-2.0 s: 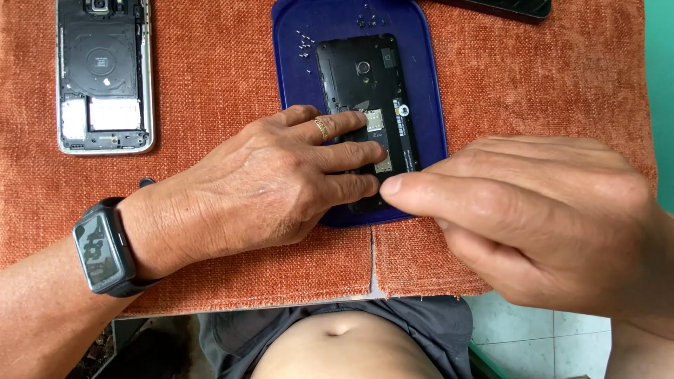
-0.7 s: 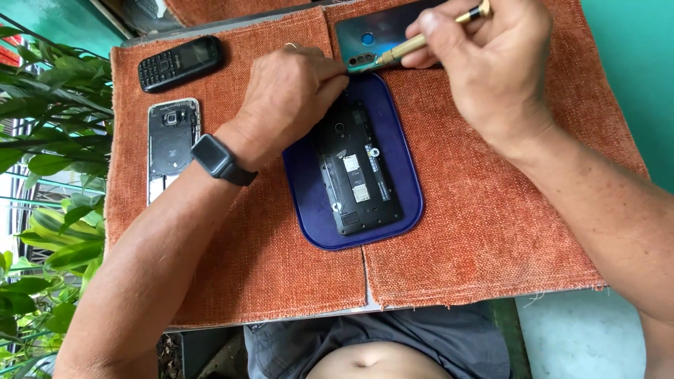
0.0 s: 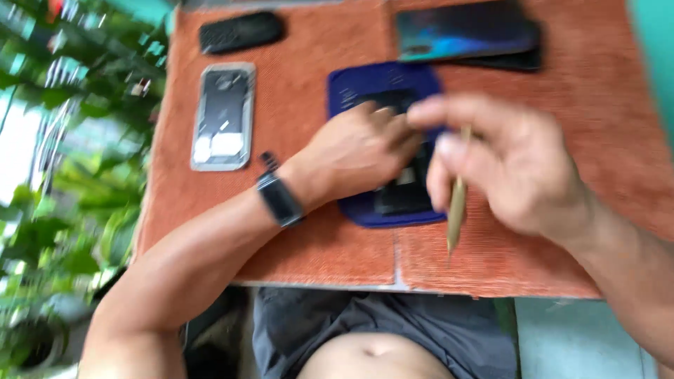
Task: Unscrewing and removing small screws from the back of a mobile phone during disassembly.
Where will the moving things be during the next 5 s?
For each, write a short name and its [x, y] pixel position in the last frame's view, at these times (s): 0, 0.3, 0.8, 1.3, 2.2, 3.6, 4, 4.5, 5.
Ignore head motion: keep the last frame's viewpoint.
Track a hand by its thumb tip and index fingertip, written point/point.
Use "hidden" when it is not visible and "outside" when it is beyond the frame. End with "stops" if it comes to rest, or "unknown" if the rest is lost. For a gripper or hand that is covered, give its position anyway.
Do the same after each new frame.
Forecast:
gold precision screwdriver: [458, 195] [386, 270] [346, 275] [346, 267] [351, 276] [347, 286] [343, 279] [343, 269] [343, 267]
left hand: [410, 146]/[401, 152] [419, 146]/[408, 152] [422, 145]/[415, 156] [428, 148]/[418, 157] stops
right hand: [442, 146]/[412, 113] [374, 246]/[339, 204] [338, 250]/[308, 204] [338, 236]/[308, 205] [339, 253]/[309, 209] [331, 256]/[300, 223] [332, 249]/[304, 211] [330, 237]/[302, 196] [330, 238]/[299, 194]

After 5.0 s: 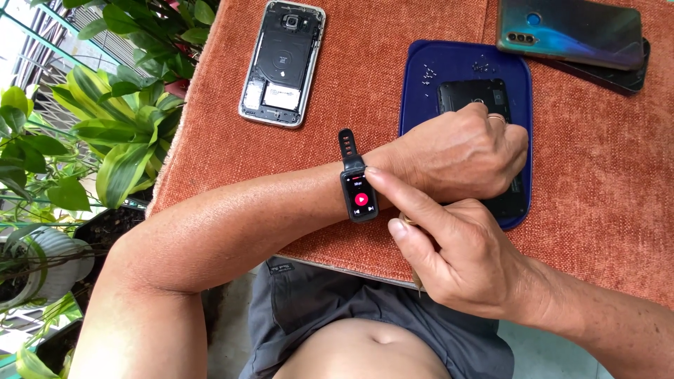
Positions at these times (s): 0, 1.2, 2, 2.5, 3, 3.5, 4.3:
gold precision screwdriver: [414, 261] [422, 282] outside [610, 174] [599, 188] [573, 195] hidden
left hand: [510, 150]/[492, 158] [506, 148]/[492, 158] [501, 163]/[496, 158] [478, 183]/[481, 158] [469, 178]/[476, 162] [469, 176]/[475, 162] [472, 176]/[481, 169]
right hand: [399, 226]/[378, 171] [405, 245]/[377, 191] outside/[667, 175] [633, 136]/[633, 97] [617, 152]/[600, 134] [565, 166]/[592, 133] [576, 176]/[557, 180]

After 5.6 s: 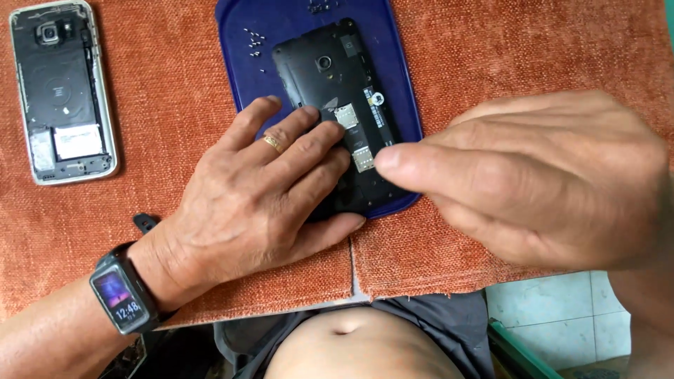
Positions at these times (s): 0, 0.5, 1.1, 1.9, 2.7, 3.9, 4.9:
left hand: [368, 217]/[342, 160] [351, 208]/[336, 151] [352, 209]/[336, 149] [349, 209]/[335, 150] [342, 214]/[335, 155] [346, 217]/[349, 174] [342, 220]/[355, 175]
right hand: [427, 169]/[391, 164] [410, 160]/[354, 172] [405, 167]/[362, 163] [400, 183]/[375, 169] [393, 223]/[364, 205] [434, 169]/[378, 176] [396, 179]/[371, 175]

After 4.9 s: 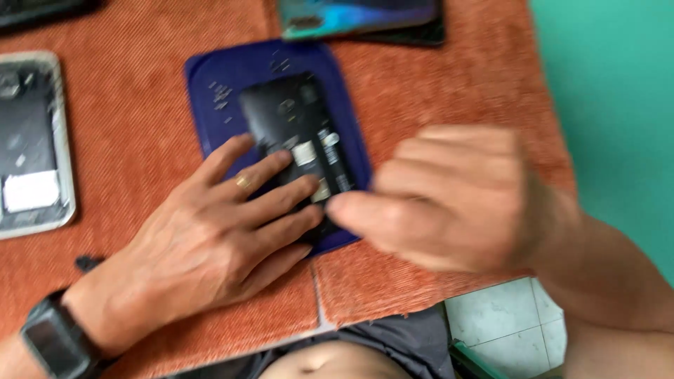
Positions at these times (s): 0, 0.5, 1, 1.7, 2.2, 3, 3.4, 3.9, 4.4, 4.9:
gold precision screwdriver: hidden [411, 214] [423, 206] [429, 200] [363, 215] [440, 210] hidden hidden hidden hidden
left hand: [313, 248]/[322, 207] [315, 246]/[318, 212] [315, 245]/[317, 209] [315, 247]/[320, 210] [316, 246]/[318, 211] [313, 247]/[318, 212] [312, 249]/[318, 213] [312, 248]/[317, 213] [243, 173]/[249, 140] [316, 280]/[312, 236]
right hand: [357, 209]/[337, 207] [355, 229]/[332, 223] [364, 216]/[337, 217] [376, 212]/[344, 211] [364, 197]/[351, 192] [385, 232]/[350, 227] [371, 219]/[358, 210] [387, 218]/[355, 228] [369, 225]/[353, 213] [370, 209]/[356, 198]

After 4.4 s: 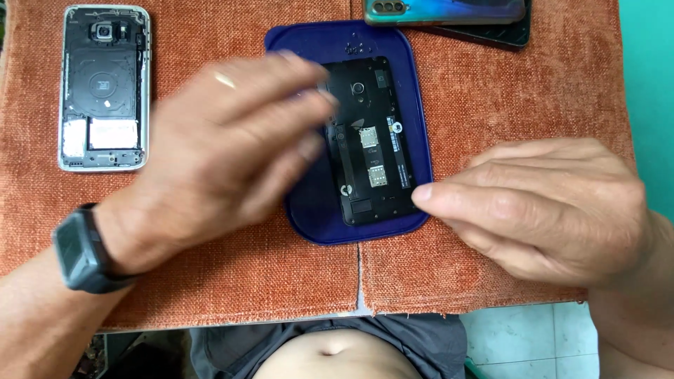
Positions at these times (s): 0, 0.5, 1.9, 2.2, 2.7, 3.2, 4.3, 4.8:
left hand: [320, 144]/[330, 113] [372, 261]/[372, 218] [371, 270]/[391, 209] [375, 279]/[378, 231] [359, 227]/[368, 206] [365, 226]/[378, 198] stops
right hand: [437, 215]/[424, 200] [441, 199]/[432, 185] [448, 219]/[422, 216] [454, 237]/[442, 247] [464, 203]/[426, 198] [450, 207]/[428, 190] [444, 207]/[425, 194] [452, 202]/[420, 191]

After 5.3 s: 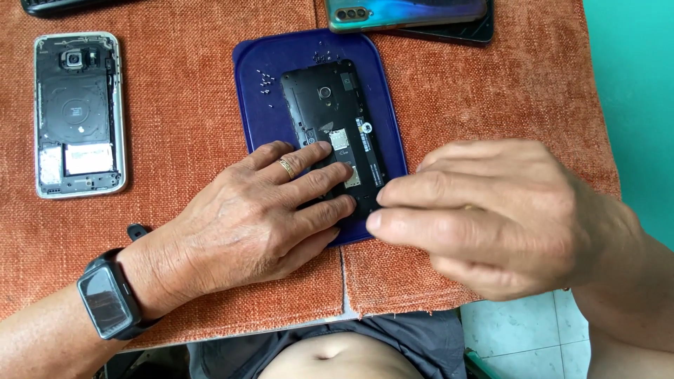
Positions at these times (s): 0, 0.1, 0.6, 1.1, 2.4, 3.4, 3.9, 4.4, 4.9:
left hand: [339, 230]/[349, 200] [339, 230]/[350, 200] [338, 232]/[351, 201] [338, 232]/[349, 202] [338, 229]/[350, 202] [338, 229]/[349, 202] [349, 235]/[364, 209] [339, 233]/[351, 202] [337, 232]/[350, 201]
right hand: [413, 217]/[378, 216] [407, 205]/[381, 201] [406, 199]/[383, 192] [405, 223]/[376, 220] [415, 199]/[385, 206] [404, 198]/[379, 199] [420, 220]/[388, 214] [410, 227]/[381, 219] [405, 204]/[388, 196]

